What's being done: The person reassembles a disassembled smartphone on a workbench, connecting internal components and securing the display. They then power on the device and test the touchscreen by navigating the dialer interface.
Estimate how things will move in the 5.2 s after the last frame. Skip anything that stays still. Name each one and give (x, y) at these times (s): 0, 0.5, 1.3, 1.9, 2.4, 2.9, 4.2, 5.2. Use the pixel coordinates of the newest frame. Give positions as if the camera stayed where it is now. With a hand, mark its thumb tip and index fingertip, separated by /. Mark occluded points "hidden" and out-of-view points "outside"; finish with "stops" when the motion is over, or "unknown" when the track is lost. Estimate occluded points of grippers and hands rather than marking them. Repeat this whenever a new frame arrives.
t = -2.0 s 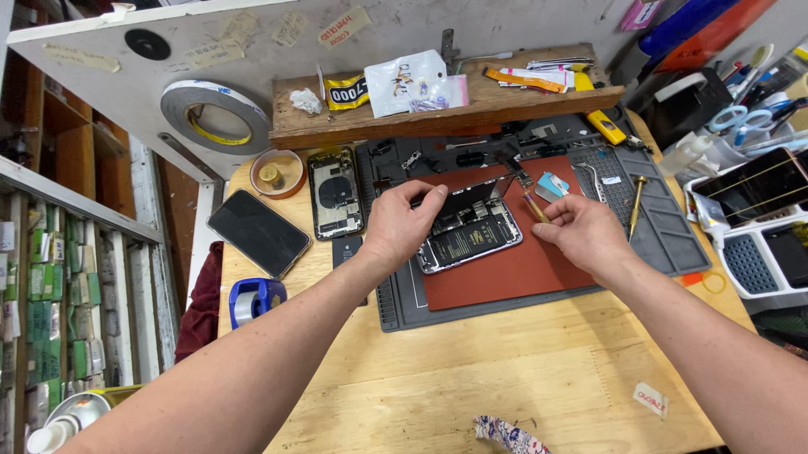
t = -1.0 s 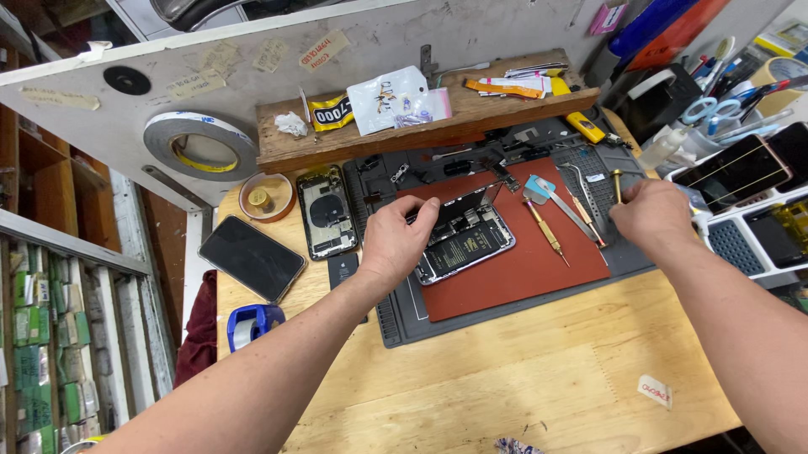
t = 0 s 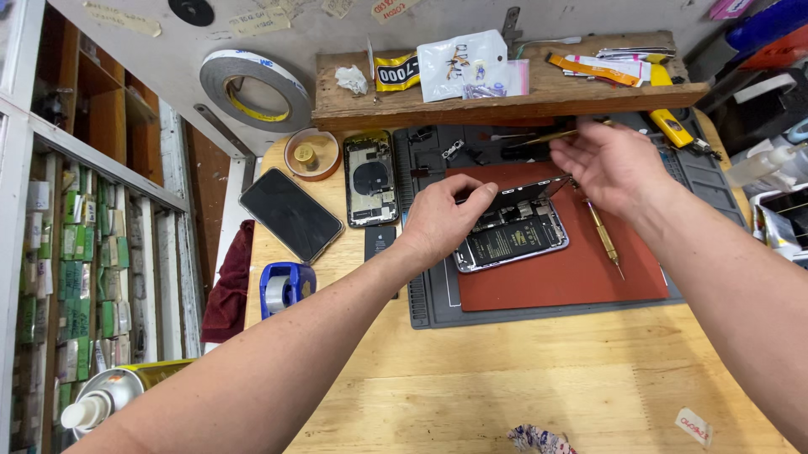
slim gold screwdriver with round cap: (566, 134) (613, 180) (558, 135) (620, 171) (629, 153) (611, 162) (599, 174) (609, 154)
small dark oval piece: (516, 153) (516, 153) (516, 154) (568, 177) (564, 201) stops
right hand: (584, 122)/(577, 119) (612, 128)/(606, 136) (531, 153)/(544, 147) (583, 175)/(582, 179) (598, 149)/(594, 161) (593, 164)/(596, 164) (585, 185)/(584, 163) (629, 121)/(613, 129)

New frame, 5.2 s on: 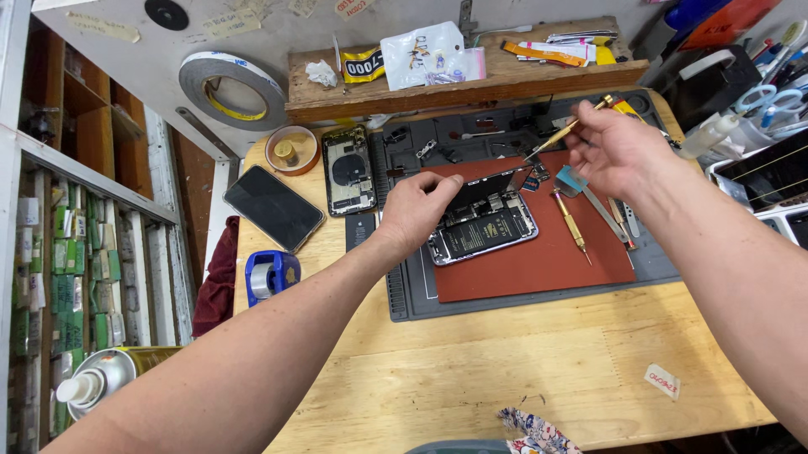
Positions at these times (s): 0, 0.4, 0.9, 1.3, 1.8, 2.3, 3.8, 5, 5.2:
slim gold screwdriver with round cap: (566, 130) (568, 128) (559, 123) (549, 118) (561, 121) (574, 124) (506, 119) (507, 126) (508, 126)
left hand: (458, 179)/(451, 192) (463, 184)/(452, 195) (462, 183)/(453, 197) (460, 182)/(451, 197) (459, 179)/(451, 193) (456, 175)/(459, 164) stops
right hand: (585, 100)/(571, 109) (592, 94)/(577, 109) (598, 105)/(576, 116) (561, 114)/(555, 110) (541, 109)/(541, 95) (593, 109)/(594, 114) (519, 98)/(536, 68) (515, 107)/(531, 73) (518, 108)/(536, 74)

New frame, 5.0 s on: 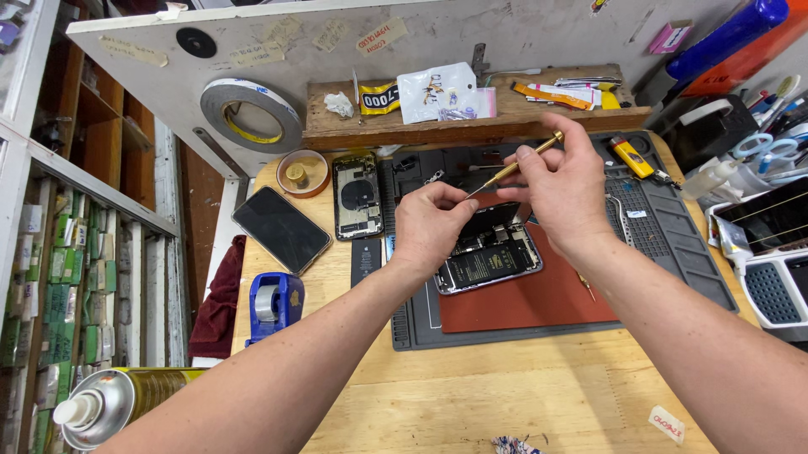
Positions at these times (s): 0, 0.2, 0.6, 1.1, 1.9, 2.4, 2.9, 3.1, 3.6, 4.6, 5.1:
slim gold screwdriver with round cap: (515, 165) (516, 166) (520, 165) (520, 166) (545, 198) (529, 197) (527, 196) (527, 196) (526, 198) (509, 201) hidden
left hand: (474, 203)/(467, 202) (474, 203)/(466, 201) (474, 201)/(463, 195) (473, 201)/(465, 205) (460, 221)/(470, 206) (464, 218)/(472, 201) stops
right hand: (524, 149)/(539, 117) (527, 149)/(544, 118) (529, 151)/(548, 122) (528, 153)/(547, 124) (542, 189)/(560, 159) (519, 197)/(531, 167) (516, 201)/(525, 170) (515, 201)/(526, 172) (514, 203)/(524, 173) (498, 213)/(505, 187) (502, 211)/(493, 190)

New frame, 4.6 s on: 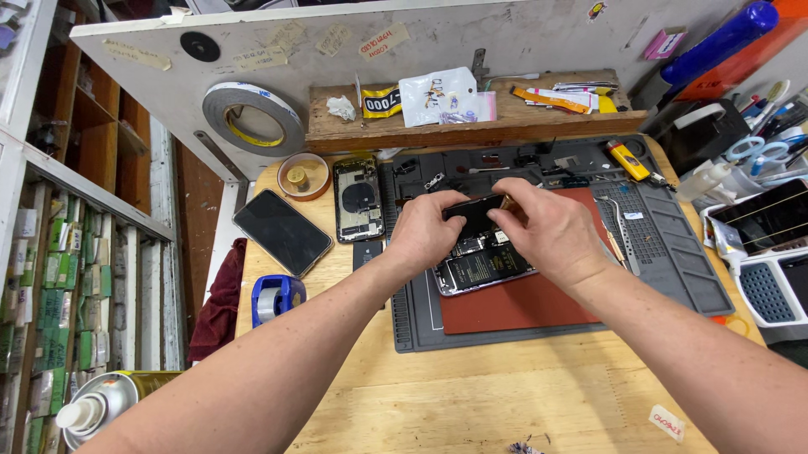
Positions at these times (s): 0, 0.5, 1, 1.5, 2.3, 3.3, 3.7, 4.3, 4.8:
slim gold screwdriver with round cap: (508, 204) hidden hidden hidden hidden (674, 229) (640, 258) stops
left hand: (462, 221)/(469, 205) (464, 220)/(472, 201) (454, 223)/(471, 203) (454, 223)/(472, 200) (448, 228)/(464, 208) (453, 228)/(456, 209) (449, 223)/(452, 209) (451, 225)/(452, 220) (453, 220)/(453, 216)
right hand: (496, 216)/(503, 191) (500, 215)/(491, 194) (490, 209)/(481, 196) (485, 211)/(484, 192) (480, 210)/(476, 191) (678, 230)/(682, 230) (551, 251)/(553, 245) (511, 249)/(498, 238) (512, 254)/(500, 244)

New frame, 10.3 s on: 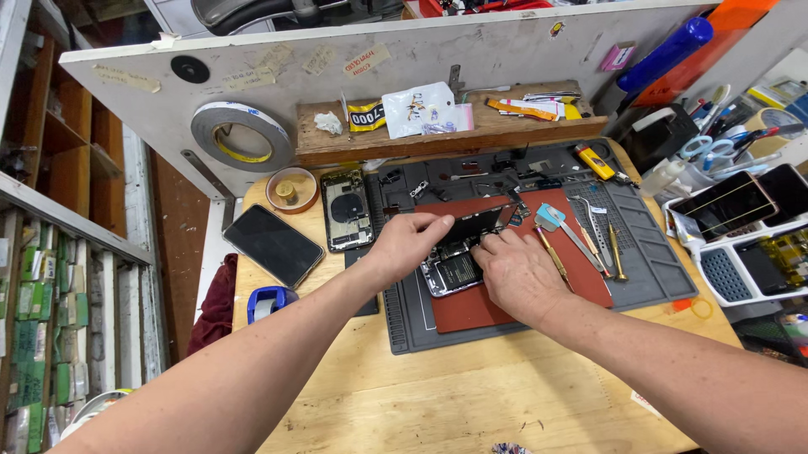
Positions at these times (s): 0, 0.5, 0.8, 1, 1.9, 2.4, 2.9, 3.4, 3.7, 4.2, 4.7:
opened smartphone with black display: (465, 260) (473, 256) (475, 266) (479, 270) (497, 212) (511, 205) (499, 200) (487, 198) (509, 203) (530, 206) (527, 216)
left hand: (451, 221)/(449, 229) (458, 295)/(454, 243) (463, 300)/(459, 242) (460, 303)/(461, 246) (462, 169)/(535, 192) (470, 159)/(551, 190) (452, 151)/(541, 189) (450, 143)/(533, 181) (471, 144)/(553, 186) (492, 149)/(576, 185) (479, 168)/(570, 203)
right hand: (490, 267)/(479, 255) (522, 263)/(515, 229) (497, 292)/(460, 223) (501, 302)/(462, 226) (513, 194)/(509, 185) (553, 190)/(546, 169) (530, 186)/(518, 172) (507, 176)/(502, 163) (525, 187)/(527, 171) (553, 200)/(551, 175) (546, 213)/(541, 181)

